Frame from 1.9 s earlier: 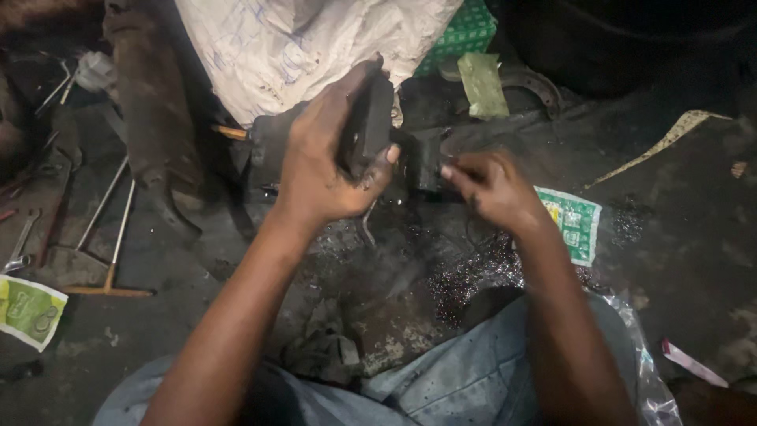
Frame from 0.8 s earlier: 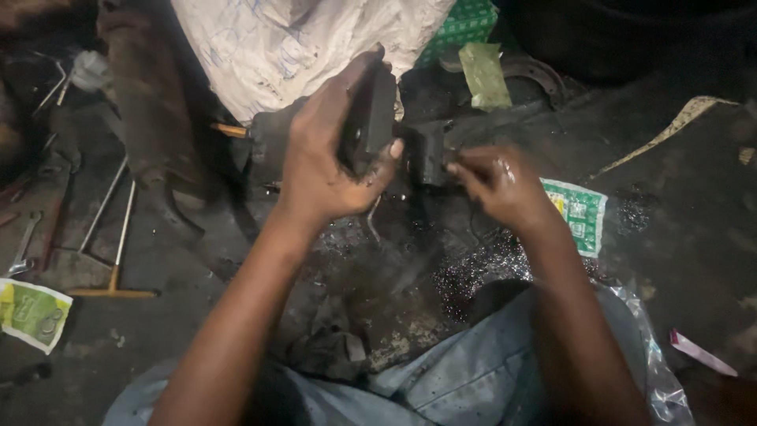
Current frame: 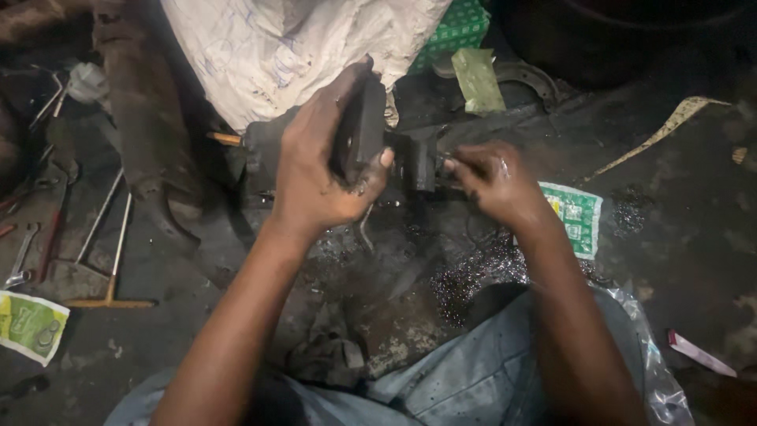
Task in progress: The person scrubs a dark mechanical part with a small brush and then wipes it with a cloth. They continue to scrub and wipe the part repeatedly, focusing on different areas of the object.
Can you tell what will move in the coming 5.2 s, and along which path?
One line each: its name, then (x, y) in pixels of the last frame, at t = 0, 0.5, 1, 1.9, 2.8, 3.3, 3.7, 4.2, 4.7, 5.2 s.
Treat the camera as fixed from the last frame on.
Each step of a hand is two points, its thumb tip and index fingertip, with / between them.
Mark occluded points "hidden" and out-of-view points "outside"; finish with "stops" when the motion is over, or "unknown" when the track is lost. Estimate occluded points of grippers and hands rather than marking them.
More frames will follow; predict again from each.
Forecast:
small green-handled screwdriver-like tool: hidden (460, 180) (459, 160) (457, 157) (460, 159) (452, 154) (468, 139) (455, 135) (472, 135) (518, 114)
left hand: (384, 153)/(355, 72) (382, 152)/(354, 71) (380, 154)/(351, 70) (384, 152)/(355, 75) (387, 154)/(359, 74) (384, 152)/(355, 68) (384, 145)/(343, 54) (409, 152)/(400, 127) (407, 150)/(395, 121) (196, 140)/(232, 95)
right hand: (449, 170)/(458, 157) (444, 184)/(458, 170) (453, 171)/(460, 160) (446, 169)/(462, 158) (457, 162)/(470, 150) (450, 164)/(461, 135) (462, 149)/(468, 123) (450, 147)/(450, 124) (465, 150)/(467, 125) (502, 120)/(510, 97)

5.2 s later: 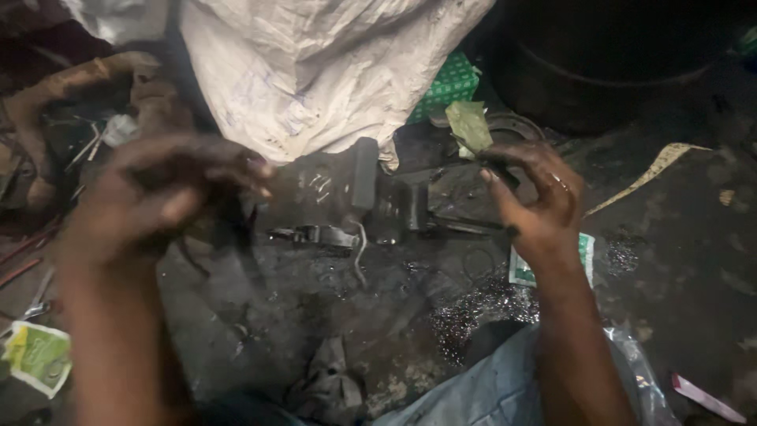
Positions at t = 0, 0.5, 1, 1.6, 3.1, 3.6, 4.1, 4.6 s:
small green-handled screwdriver-like tool: (497, 168) (495, 172) (492, 168) (455, 187) (441, 205) stops
left hand: (226, 196)/(256, 160) (190, 172)/(133, 116) (176, 139)/(86, 99) (261, 138)/(232, 109) (352, 167)/(354, 152) (343, 162)/(344, 151) (335, 158)/(332, 139) (337, 159)/(335, 140)
right hand: (484, 173)/(489, 154) (483, 174)/(487, 156) (486, 173)/(493, 153) (457, 198)/(470, 168) (435, 205)/(447, 194) (433, 207)/(445, 198) (428, 209)/(439, 198) (427, 206)/(435, 200)

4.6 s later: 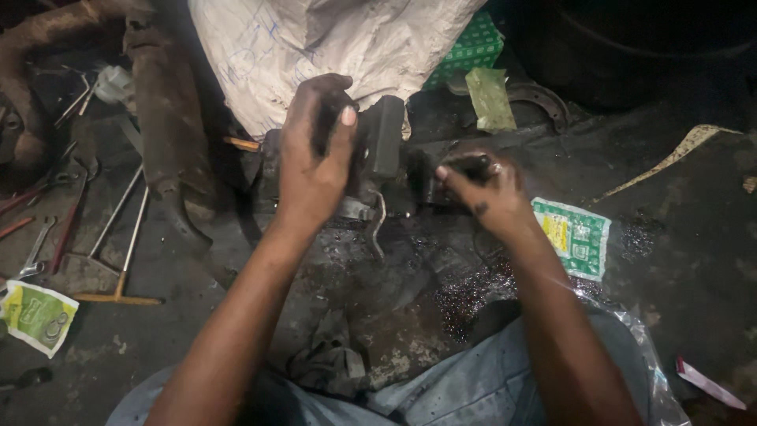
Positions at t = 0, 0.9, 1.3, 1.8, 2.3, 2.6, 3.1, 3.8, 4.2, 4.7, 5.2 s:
left hand: (349, 111)/(347, 89) (352, 114)/(350, 90) (353, 113)/(350, 91) (349, 115)/(348, 89) (354, 111)/(354, 93) (359, 112)/(356, 97) (357, 113)/(356, 100) (381, 125)/(366, 86) (464, 166)/(457, 101) (689, 272)/(720, 169) (501, 149)/(497, 83)
right hand: (442, 174)/(450, 167) (440, 172)/(447, 164) (444, 169)/(450, 162) (442, 170)/(443, 163) (449, 172)/(455, 162) (449, 174)/(461, 160) (441, 179)/(443, 175) (453, 172)/(460, 165) (436, 174)/(443, 167) (449, 175)/(458, 164) (481, 164)/(478, 143)

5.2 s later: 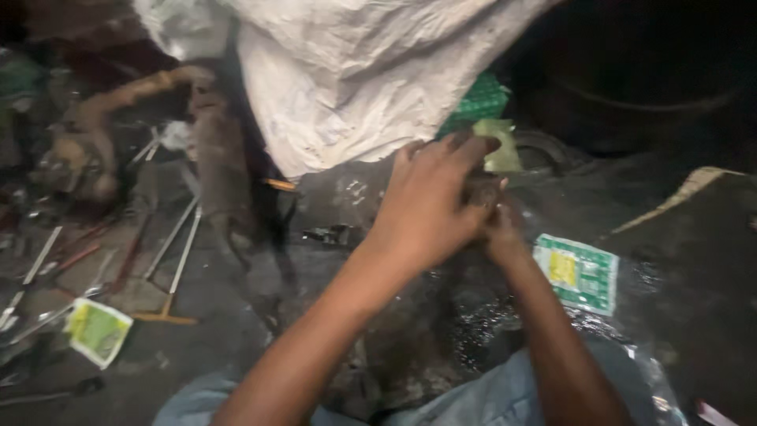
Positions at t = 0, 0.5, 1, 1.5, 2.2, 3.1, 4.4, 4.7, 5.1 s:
small green-handled screwdriver-like tool: (477, 209) (480, 212) (474, 204) (472, 206) (472, 202) (471, 207) (466, 211) (473, 214) (443, 227)
left hand: (494, 192)/(489, 142) (427, 188)/(411, 136) (377, 157)/(389, 143) (377, 155)/(401, 144) (362, 146)/(384, 138) (367, 151)/(388, 141) (368, 152)/(386, 141) (362, 150)/(376, 141) (363, 150)/(379, 140)
right hand: (491, 206)/(489, 188) (463, 216)/(469, 207) (456, 207)/(464, 202) (455, 209)/(460, 202) (455, 210)/(460, 204) (454, 210)/(457, 201) (449, 215)/(457, 201) (466, 212)/(473, 193) (433, 232)/(445, 203)

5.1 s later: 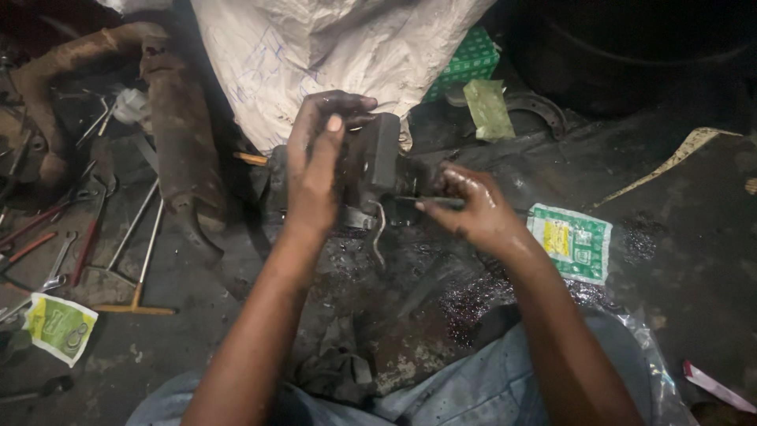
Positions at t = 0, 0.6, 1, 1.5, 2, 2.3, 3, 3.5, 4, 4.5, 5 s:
small green-handled screwdriver-like tool: (433, 201) (431, 194) (433, 203) (431, 201) (489, 159) (443, 196) (441, 182) (424, 189) hidden hidden hidden
dark greasy mechanical part: (360, 178) (360, 176) (361, 177) (359, 175) (366, 179) (363, 179) (365, 177) (362, 180) (366, 181) (378, 187) (375, 175)
left hand: (337, 119)/(355, 105) (346, 118)/(365, 107) (346, 121)/(364, 109) (349, 122)/(362, 104) (362, 136)/(366, 107) (358, 135)/(364, 110) (368, 140)/(370, 114) (370, 145)/(370, 106) (374, 144)/(363, 95) (392, 173)/(367, 111) (384, 143)/(363, 91)
right hand: (422, 208)/(433, 174) (419, 200)/(427, 168) (420, 210)/(420, 186) (415, 204)/(424, 180) (478, 161)/(489, 155) (428, 205)/(446, 180) (431, 184)/(441, 165) (417, 191)/(428, 166) (414, 206)/(406, 183) (409, 199)/(422, 163) (414, 214)/(408, 194)

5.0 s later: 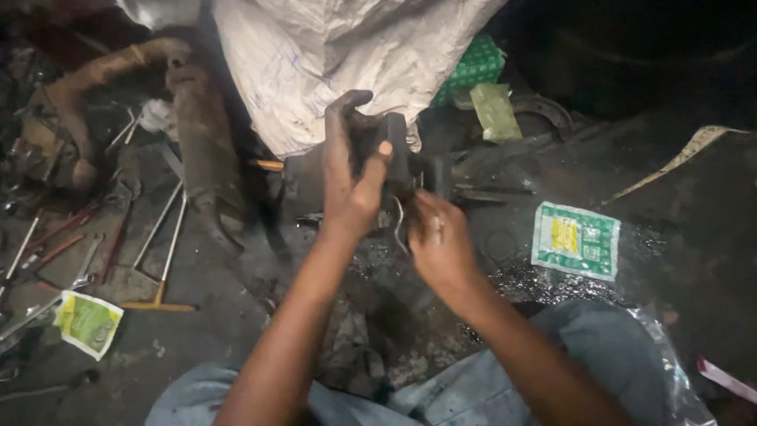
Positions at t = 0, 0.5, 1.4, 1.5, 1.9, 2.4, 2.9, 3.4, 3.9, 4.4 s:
left hand: (384, 149)/(364, 102) (349, 141)/(341, 104) (349, 136)/(343, 96) (347, 136)/(343, 96) (348, 137)/(343, 97) (344, 134)/(340, 95) (382, 150)/(380, 98) (392, 142)/(378, 98) (390, 141)/(372, 99) (387, 145)/(370, 99)
right hand: (417, 217)/(411, 199) (439, 204)/(444, 188) (477, 158)/(462, 140) (455, 178)/(456, 148) (440, 200)/(448, 169) (442, 197)/(444, 171) (459, 185)/(460, 153) (463, 185)/(461, 163) (459, 194)/(466, 173) (466, 200)/(471, 180)

